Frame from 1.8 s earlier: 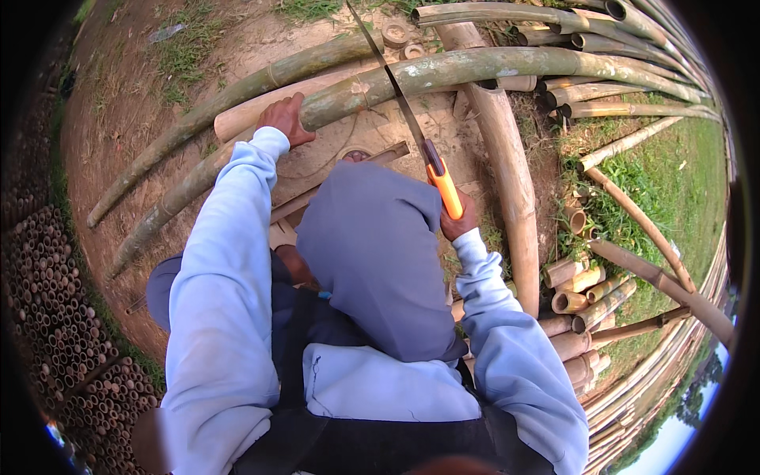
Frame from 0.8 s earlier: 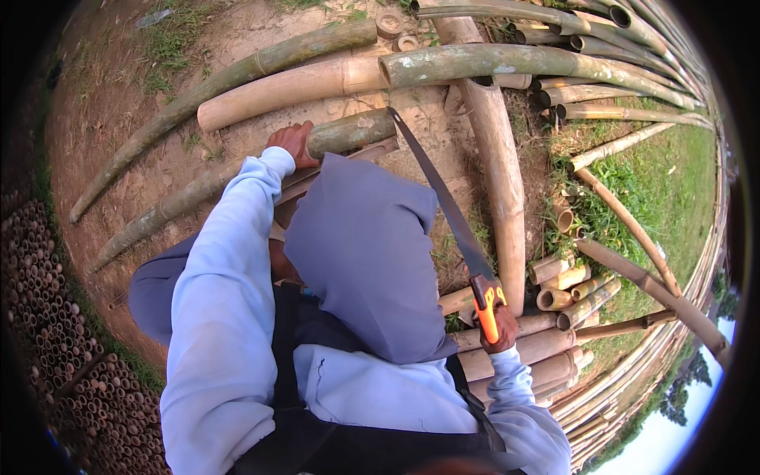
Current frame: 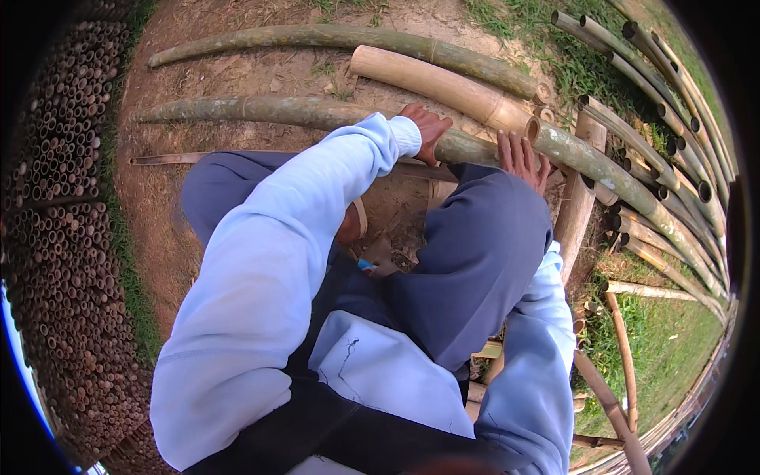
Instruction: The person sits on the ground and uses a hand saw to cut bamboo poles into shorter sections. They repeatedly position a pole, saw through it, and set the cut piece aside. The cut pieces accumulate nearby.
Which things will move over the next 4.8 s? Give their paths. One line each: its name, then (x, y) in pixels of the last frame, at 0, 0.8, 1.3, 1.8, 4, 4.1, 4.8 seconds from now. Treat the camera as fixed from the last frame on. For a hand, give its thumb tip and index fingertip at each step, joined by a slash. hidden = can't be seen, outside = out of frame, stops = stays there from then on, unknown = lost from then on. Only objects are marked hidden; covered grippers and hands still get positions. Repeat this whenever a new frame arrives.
green bamboo section: (321, 114) (326, 92) (348, 70) (370, 5) (355, 13) stops
long green bamboo pole: (635, 196) (635, 196) (635, 196) (635, 196) (635, 196) (635, 196) (674, 211)
left hand: (430, 163)/(437, 131) (257, 81)/(275, 88) (283, 51)/(297, 52) (306, 56)/(297, 39) (512, 130)/(521, 103) (517, 134)/(528, 106) (539, 162)/(548, 130)
right hand: (504, 169)/(506, 139) (515, 142)/(511, 115) (539, 160)/(551, 123) (547, 69)/(545, 30) (502, 298)/(551, 275) (501, 299)/(554, 274) (461, 278)/(554, 242)

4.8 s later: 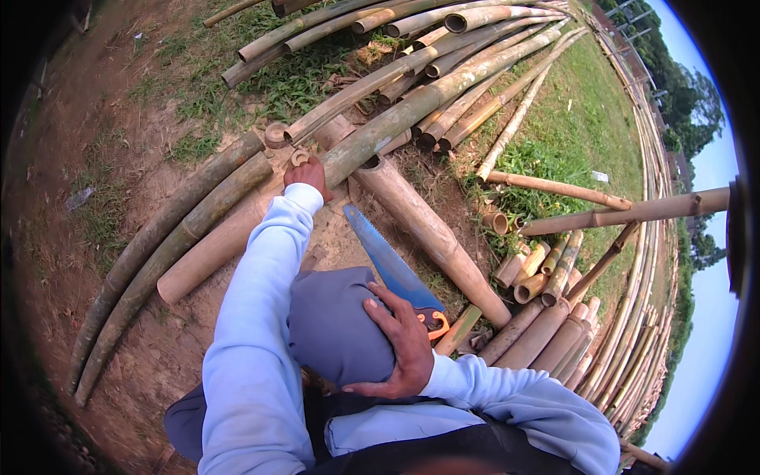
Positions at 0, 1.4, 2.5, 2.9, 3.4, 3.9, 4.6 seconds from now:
long green bamboo pole: (442, 91) (271, 247) (292, 219) (269, 231) (202, 322) (224, 293) (196, 329)
left hand: (329, 196)/(308, 167) (177, 268)/(163, 238) (286, 240)/(272, 214) (168, 341)/(151, 309) (183, 355)/(152, 316) (214, 330)/(186, 296) (183, 357)/(162, 333)
right hand: (351, 384)/(366, 301) (347, 392)/(358, 309) (354, 394)/(361, 313) (361, 379)/(363, 291) (326, 235)/(320, 196) (321, 227)/(280, 192) (271, 258)/(243, 245)

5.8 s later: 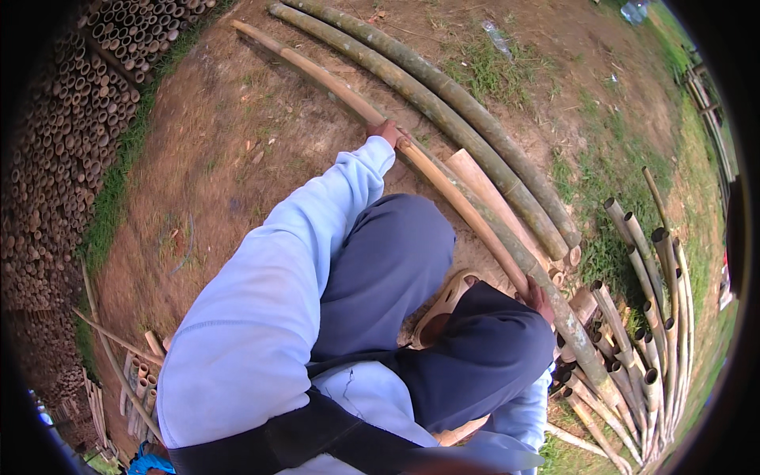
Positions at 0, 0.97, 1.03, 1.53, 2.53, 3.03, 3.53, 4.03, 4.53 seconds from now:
hand saw with orange handle: hidden hidden hidden hidden (447, 372) (484, 434) (508, 359) (512, 350) (499, 360)
thin split bamboo strip: (416, 157) (430, 157) (430, 157) (455, 175) (446, 166) (451, 169) (453, 170) (457, 176) (458, 179)
left hand: (389, 120)/(385, 122) (441, 141)/(433, 120) (457, 156)/(456, 133) (489, 256)/(515, 225) (482, 246)/(508, 217) (486, 244)/(507, 219) (488, 248)/(508, 220) (488, 249)/(506, 224) (487, 249)/(503, 225)
right hand: (517, 296)/(531, 275) (516, 268)/(525, 251) (515, 265)/(523, 248) (522, 282)/(541, 269) (389, 395)/(399, 394) outside (466, 404)/(469, 405) (470, 392)/(477, 393) (452, 398)/(462, 398)

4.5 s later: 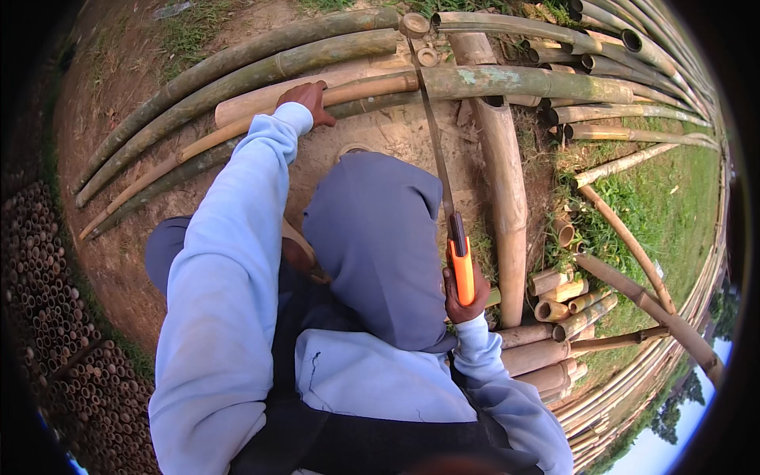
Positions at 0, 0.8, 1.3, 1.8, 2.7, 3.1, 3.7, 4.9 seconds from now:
hand saw with orange handle: (445, 190) (436, 127) (433, 109) (433, 107) (448, 180) (440, 128) (444, 152) (446, 185)
long green bamboo pole: (380, 102) (380, 102) (380, 102) (380, 102) (356, 95) (362, 94) (359, 93) (356, 91)
thin split bamboo strip: (232, 131) (232, 129) (225, 132) (225, 190) stops
left hand: (330, 123)/(320, 91) (329, 123)/(322, 90) (335, 116)/(322, 86) (340, 155)/(336, 138) (321, 125)/(322, 91) stops
right hand: (442, 268)/(452, 258) (439, 204)/(447, 199) (442, 175)/(447, 165) (440, 181)/(447, 166) (450, 269)/(456, 247) (446, 213)/(450, 202) (445, 237)/(452, 220) (445, 268)/(452, 252)

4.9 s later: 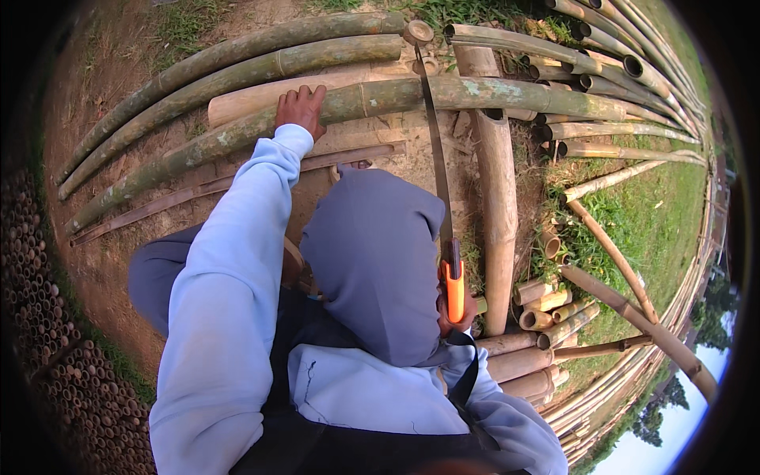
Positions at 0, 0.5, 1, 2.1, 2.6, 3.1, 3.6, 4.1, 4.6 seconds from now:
hand saw with orange handle: (442, 196) (445, 194) (444, 195) hidden hidden (445, 129) (441, 171) (438, 150) (435, 135)
long green bamboo pole: (368, 99) (366, 103) (366, 98) (250, 197) (250, 197) (250, 197) (364, 98) (371, 96) (370, 97)
left hand: (316, 127)/(320, 92) (319, 126)/(323, 92) (319, 126)/(321, 93) (396, 56)/(392, 36) (454, 57)/(444, 43) (422, 53)/(402, 49) (326, 121)/(324, 89) stops
right hand: (437, 279)/(445, 263) (443, 284)/(451, 262) (443, 282)/(452, 260) (471, 207)/(471, 194) (476, 204)/(477, 191) (455, 212)/(460, 197) (442, 265)/(447, 248) (440, 236)/(447, 221) (443, 224)/(447, 212)

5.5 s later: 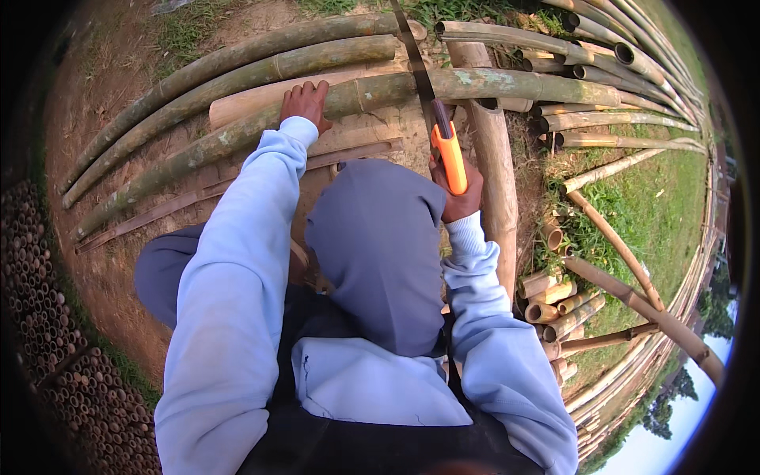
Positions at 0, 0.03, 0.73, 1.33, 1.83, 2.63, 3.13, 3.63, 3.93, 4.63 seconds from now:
hand saw with orange handle: (427, 97) (427, 97) (439, 157) (441, 178) (441, 182) (432, 115) (428, 110) (427, 109) (438, 173) (433, 148)
right hand: (437, 194)/(441, 183) (432, 175)/(436, 166) (442, 247)/(449, 232) (445, 270)/(452, 249) (445, 280)/(450, 260) (438, 186)/(442, 174) (438, 186)/(441, 176) (435, 186)/(437, 178) (446, 279)/(453, 258) (440, 234)/(445, 224)

